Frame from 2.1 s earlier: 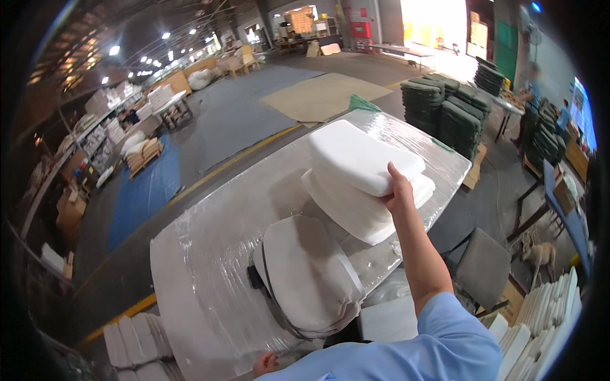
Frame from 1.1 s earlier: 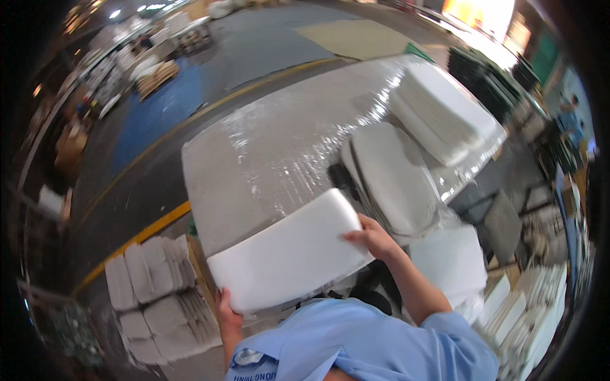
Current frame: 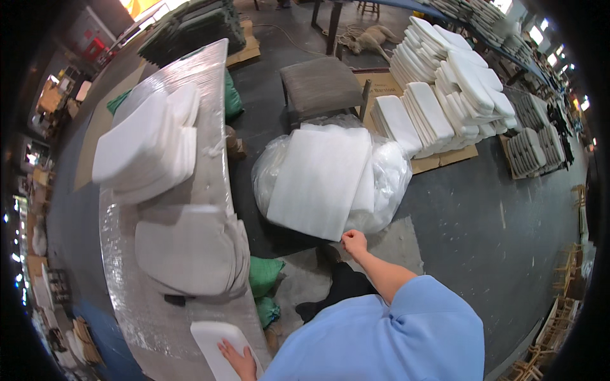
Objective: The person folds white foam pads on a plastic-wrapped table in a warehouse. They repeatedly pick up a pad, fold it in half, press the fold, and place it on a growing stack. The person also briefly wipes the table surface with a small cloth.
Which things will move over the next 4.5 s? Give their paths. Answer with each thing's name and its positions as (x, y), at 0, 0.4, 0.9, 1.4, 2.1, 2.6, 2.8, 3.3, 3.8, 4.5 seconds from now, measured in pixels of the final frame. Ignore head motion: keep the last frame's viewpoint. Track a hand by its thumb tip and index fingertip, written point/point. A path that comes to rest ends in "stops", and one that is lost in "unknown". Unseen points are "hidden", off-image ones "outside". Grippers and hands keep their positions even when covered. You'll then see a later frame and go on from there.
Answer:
thin white batting sheet: (318, 183) (321, 174) (317, 170) (313, 171) (319, 152) (299, 236) (291, 296) (203, 360) (185, 380) (243, 375)
left hand: (245, 345)/(219, 335) (270, 333)/(249, 329) (275, 323)/(256, 318) (280, 322)/(260, 317) (293, 318)/(276, 312) (302, 305)/(290, 296) (273, 330)/(272, 306) outside outside outside
right hand: (342, 235)/(341, 236) (346, 205)/(349, 205) (324, 194)/(328, 192) (318, 176)/(319, 183) (317, 125)/(311, 126) (303, 149)/(283, 167) (282, 205)/(255, 227) (153, 339)/(148, 345) outside/(147, 374) (283, 369)/(284, 366)

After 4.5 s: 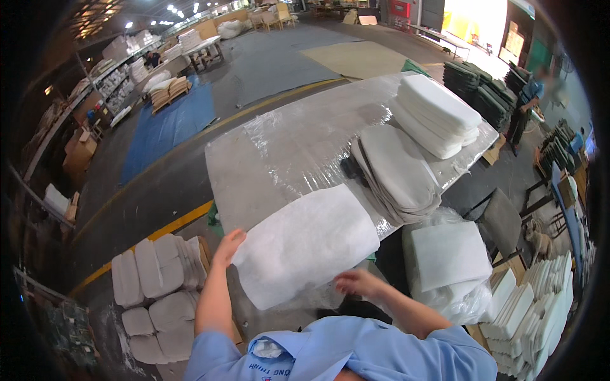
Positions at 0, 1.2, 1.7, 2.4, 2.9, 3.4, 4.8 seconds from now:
left hand: (249, 231)/(245, 226) (253, 266)/(253, 274) (248, 255)/(251, 263) (242, 254)/(245, 262) (241, 258)/(241, 264) (242, 246)/(249, 252) (248, 271)/(250, 277)
right hand: (338, 281)/(333, 282) (372, 209)/(371, 208) (361, 200)/(367, 204) (361, 190)/(363, 196) (364, 191)/(365, 197) (354, 188)/(356, 195) (373, 202)/(377, 209)

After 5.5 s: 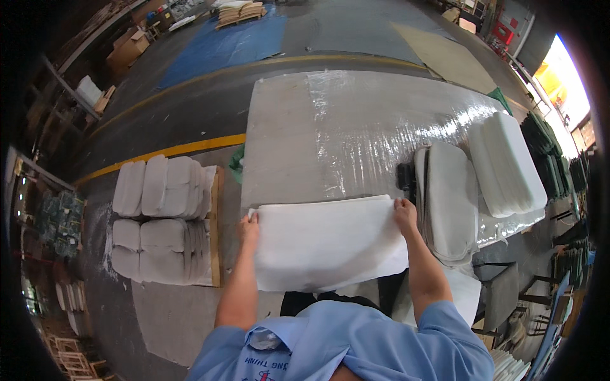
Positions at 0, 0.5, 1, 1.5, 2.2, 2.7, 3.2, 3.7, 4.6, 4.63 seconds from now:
white rounded foam pad: (327, 205) (327, 205) (327, 205) (327, 205) (327, 205) (330, 206) (326, 209) (301, 203) (318, 221) (320, 224)
thin white batting sheet: (329, 244) (324, 251) (325, 245) (325, 245) (325, 242) (328, 247) (330, 247) (321, 240) (308, 172) (311, 171)
left hand: (255, 209)/(251, 215) (237, 227)/(239, 236) (246, 218)/(247, 224) (255, 219)/(254, 223) (253, 214)/(254, 221) (266, 215)/(268, 219) (261, 224)/(272, 227) (236, 238)/(250, 233) (254, 242)/(252, 225) (257, 246)/(255, 229)
right hand: (396, 196)/(396, 205) (413, 211)/(408, 221) (401, 203)/(400, 212) (393, 206)/(393, 206) (392, 202)/(395, 207) (380, 208)/(380, 217) (377, 203)/(373, 211) (356, 183)/(353, 192) (377, 226)/(374, 212) (378, 231)/(375, 217)

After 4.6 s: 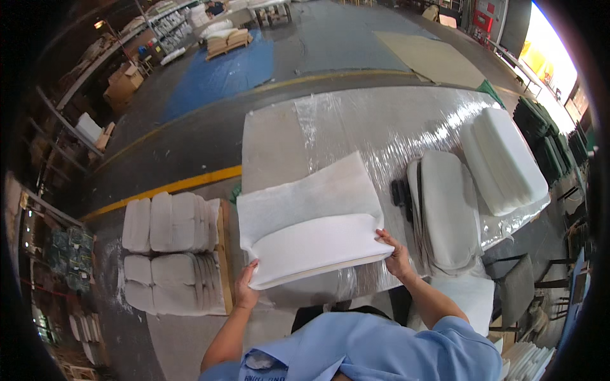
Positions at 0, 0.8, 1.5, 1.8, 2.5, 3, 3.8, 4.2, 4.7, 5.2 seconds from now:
white rounded foam pad: (319, 250) (320, 260) (322, 259) (318, 260) (315, 271) (319, 274) (319, 274) hidden hidden hidden
thin white batting sheet: (308, 198) (310, 213) (313, 210) (313, 210) (321, 221) (324, 227) (315, 258) (312, 261) (311, 267) (301, 267)
left hand: (262, 274)/(259, 258) (291, 287)/(273, 271) (258, 260)/(252, 253) (272, 266)/(257, 255) (284, 262)/(262, 250) (298, 261)/(261, 248) (296, 263)/(262, 244) (306, 260)/(309, 239) (330, 281)/(336, 272) (332, 290)/(334, 275)
right hand: (379, 250)/(375, 236) (375, 284)/(374, 262) (389, 240)/(390, 231) (376, 249)/(380, 234) (364, 284)/(371, 266) (383, 236)/(383, 239) (358, 290)/(347, 275) (359, 296)/(349, 278) (375, 233)/(376, 222) (344, 272)/(347, 242)

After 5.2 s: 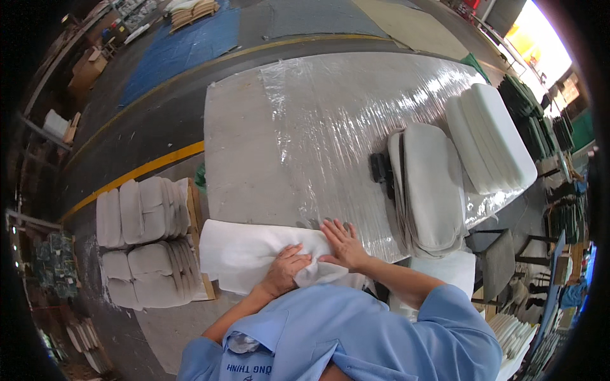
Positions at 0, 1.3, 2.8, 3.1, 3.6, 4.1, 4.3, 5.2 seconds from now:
thin white batting sheet: (274, 255) (266, 253) (266, 258) (262, 259) (266, 255) stops
left hand: (310, 277)/(311, 261) (277, 270)/(273, 248) (278, 263)/(277, 260) (239, 256)/(224, 251) (256, 256)/(261, 268) (267, 259)/(267, 267) (273, 262)/(271, 270) (275, 272)/(276, 272)
right hand: (320, 256)/(321, 223) (279, 247)/(273, 210) (249, 245)/(238, 208) (255, 253)/(242, 213) (231, 236)/(221, 205) (224, 240)/(211, 205) (235, 255)/(215, 220) (228, 251)/(211, 212)

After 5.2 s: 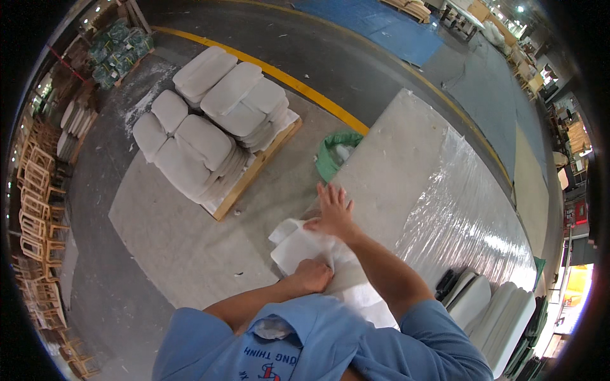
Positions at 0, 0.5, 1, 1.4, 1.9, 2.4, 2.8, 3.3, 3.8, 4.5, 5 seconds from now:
left hand: (324, 281)/(321, 280) (329, 286)/(327, 280) (295, 230)/(289, 223) (301, 246)/(302, 240) (306, 265)/(309, 250) (307, 278)/(311, 258) (307, 279)/(311, 260) (305, 211)/(313, 205) (324, 225)/(333, 217) (323, 228)/(333, 219) (338, 225)/(339, 221)

